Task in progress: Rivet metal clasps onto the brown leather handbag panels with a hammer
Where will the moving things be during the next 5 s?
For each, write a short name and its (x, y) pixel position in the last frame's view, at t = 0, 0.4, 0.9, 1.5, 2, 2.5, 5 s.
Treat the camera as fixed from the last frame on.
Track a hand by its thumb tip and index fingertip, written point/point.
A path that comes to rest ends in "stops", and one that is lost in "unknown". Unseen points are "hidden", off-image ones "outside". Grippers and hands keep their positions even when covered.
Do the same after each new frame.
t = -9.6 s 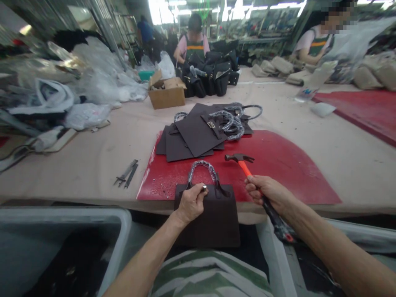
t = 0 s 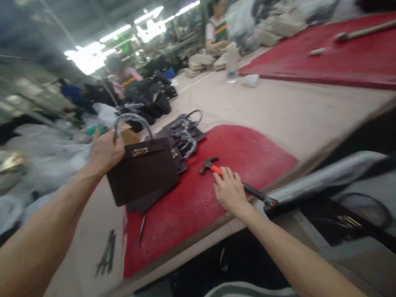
brown leather handbag panel with handle: (144, 171) (180, 231) (199, 244) (205, 246) (202, 243) (199, 240) (205, 240)
two-pronged metal punch: (105, 254) (105, 254) (105, 254) (105, 254) (105, 254) (105, 254) (76, 257)
left hand: (130, 135)/(128, 137) (147, 201)/(149, 208) (169, 208)/(171, 208) (183, 246)/(170, 227) (182, 248)/(165, 229) (182, 247)/(165, 229) (89, 252)/(88, 256)
right hand: (215, 183)/(214, 174) (215, 184)/(211, 174) (188, 229)/(182, 209) (191, 237)/(185, 211) (190, 237)/(186, 210) (181, 239)/(175, 220) (180, 241)/(174, 218)

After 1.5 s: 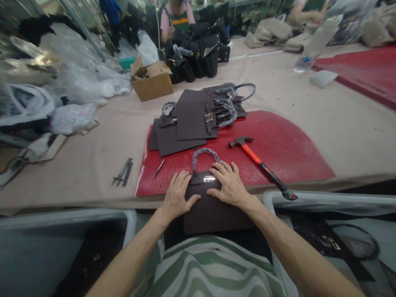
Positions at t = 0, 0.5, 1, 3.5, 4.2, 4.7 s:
brown leather handbag panel with handle: (217, 203) (214, 199) (212, 196) (215, 200) stops
two-pronged metal punch: (121, 172) (121, 172) (121, 172) (109, 163) (173, 184) (176, 187)
left hand: (197, 194)/(192, 176) (197, 196)/(188, 176) (197, 195)/(187, 176) (120, 163)/(118, 166) (179, 183)/(177, 180) (182, 185)/(181, 182)
right hand: (207, 191)/(209, 170) (207, 191)/(210, 171) (198, 189)/(197, 173) stops

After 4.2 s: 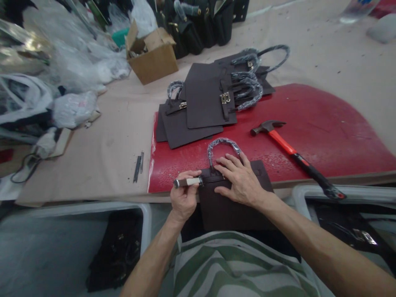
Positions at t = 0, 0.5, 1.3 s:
left hand: (196, 182)/(194, 179) (200, 184)/(200, 182) (202, 182)/(202, 180)

